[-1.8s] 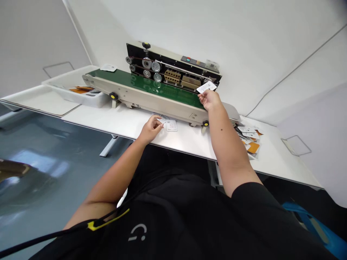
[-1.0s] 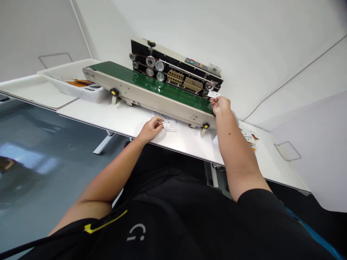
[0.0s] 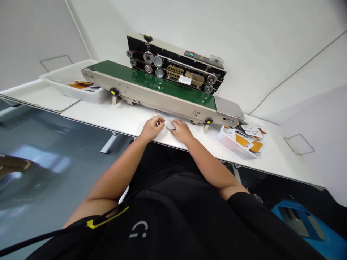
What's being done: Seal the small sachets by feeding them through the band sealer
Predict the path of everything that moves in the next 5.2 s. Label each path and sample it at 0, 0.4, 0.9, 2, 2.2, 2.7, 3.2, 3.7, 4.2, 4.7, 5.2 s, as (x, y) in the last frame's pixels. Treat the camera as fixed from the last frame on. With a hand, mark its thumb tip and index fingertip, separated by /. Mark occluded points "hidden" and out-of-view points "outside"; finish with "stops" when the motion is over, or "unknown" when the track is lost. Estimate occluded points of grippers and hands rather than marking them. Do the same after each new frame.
small white sachet: (170, 125) (170, 121) (170, 127) (205, 86) (199, 85) (184, 80) (184, 80) (184, 80) (184, 80) (184, 80) hidden
small white sachet: hidden hidden hidden (156, 115) (156, 115) (169, 124) (167, 126) (167, 124) (171, 121) (185, 115) (215, 78)
left hand: (164, 123)/(164, 122) (168, 127)/(168, 118) (166, 125)/(165, 121) (167, 126)/(167, 121) (165, 124)/(166, 121) (168, 128)/(167, 120) (168, 129)/(167, 120) (162, 120)/(162, 124) (163, 123)/(162, 118) (168, 129)/(168, 120) (167, 129)/(168, 121)
right hand: (169, 129)/(168, 122) (178, 121)/(174, 120) (175, 124)/(173, 122) (207, 90)/(208, 86) unknown

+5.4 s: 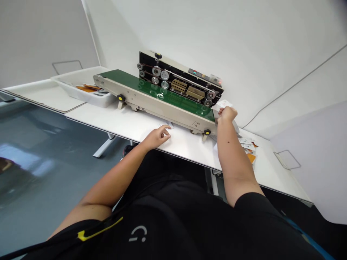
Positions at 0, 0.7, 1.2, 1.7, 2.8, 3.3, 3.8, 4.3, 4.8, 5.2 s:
small white sachet: (223, 105) (198, 96) (198, 96) (198, 96) (198, 96) (198, 96) (198, 96) hidden hidden hidden
small white sachet: (169, 125) (169, 125) (168, 130) (164, 128) (168, 134) (176, 121) (215, 102) (198, 98) (194, 98) (194, 99)
left hand: (169, 137)/(171, 130) (169, 137)/(170, 130) (169, 135)/(169, 136) (167, 130)/(166, 126) (166, 130)/(165, 126) (167, 129)/(161, 128) (166, 129)/(165, 128) (165, 130)/(165, 129) stops
right hand: (220, 105)/(224, 106) (209, 104)/(208, 101) (164, 134)/(165, 122) (167, 131)/(165, 133) (172, 129)/(174, 129) (178, 122)/(179, 122) (214, 105)/(216, 104) (201, 101)/(203, 100) (199, 97)/(199, 100) (212, 108)/(212, 106)

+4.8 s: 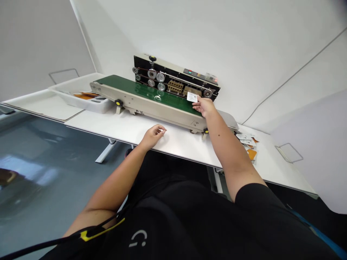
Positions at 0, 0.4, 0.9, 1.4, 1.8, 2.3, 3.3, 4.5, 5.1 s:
small white sachet: (192, 97) (191, 99) (191, 99) (182, 94) (178, 95) (178, 95) (166, 125) (198, 108) (192, 115)
right hand: (196, 96)/(197, 100) (210, 107)/(209, 105) (191, 101)/(194, 107) (185, 97)/(185, 96) (180, 97)/(179, 99) (176, 102)/(178, 103) (171, 130)/(171, 126) (207, 109)/(208, 106) (207, 113)/(208, 110)

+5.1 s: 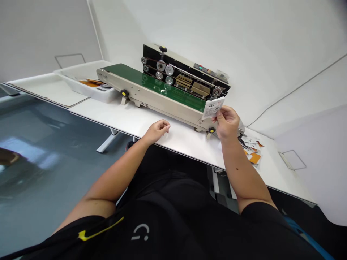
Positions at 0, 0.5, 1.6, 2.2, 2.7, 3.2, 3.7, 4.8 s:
small white sachet: (213, 108) (198, 116) (222, 100) (212, 95) (202, 90) stops
right hand: (217, 111)/(217, 108) (209, 118)/(208, 115) (223, 103)/(226, 99) unknown

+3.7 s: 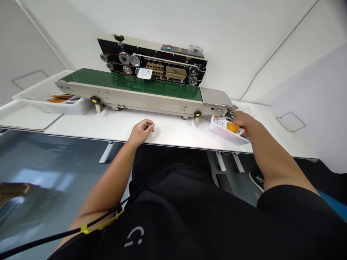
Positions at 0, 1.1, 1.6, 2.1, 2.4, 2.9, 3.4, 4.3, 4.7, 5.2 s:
bunch of white sachets: (232, 114) hidden (255, 90) (158, 125) (162, 129) (164, 129) hidden hidden hidden hidden
small white sachet: hidden hidden hidden hidden hidden hidden (159, 131) (204, 79) (185, 78) (153, 73)
left hand: (154, 126)/(153, 126) (154, 126)/(154, 128) (155, 126)/(154, 128) (160, 131)/(153, 114) (159, 132)/(162, 125) (159, 129)/(158, 119) (153, 128)/(152, 125) (152, 127)/(151, 120) (152, 127)/(152, 121) (153, 127)/(153, 123)

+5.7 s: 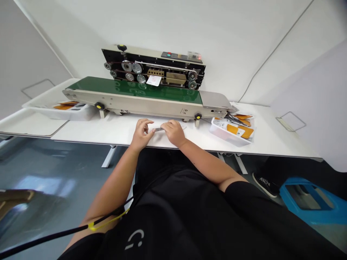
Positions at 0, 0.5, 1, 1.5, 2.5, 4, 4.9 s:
small white sachet: (157, 129) (161, 135) (174, 104) (205, 83) (198, 84) (142, 79) (142, 79)
small white sachet: (171, 130) (171, 130) (171, 130) (171, 130) (171, 130) (164, 130) (166, 137)
left hand: (156, 130)/(154, 124) (158, 133)/(154, 131) (155, 130)/(152, 126) (155, 131)/(154, 127) (155, 131)/(155, 130) (161, 136)/(160, 127) (160, 136)/(158, 135)
right hand: (164, 128)/(158, 129) (163, 129)/(161, 130) (178, 98)/(178, 99) (208, 87)/(206, 84) (203, 87)/(202, 83) (173, 130)/(165, 130) (171, 132)/(167, 130)

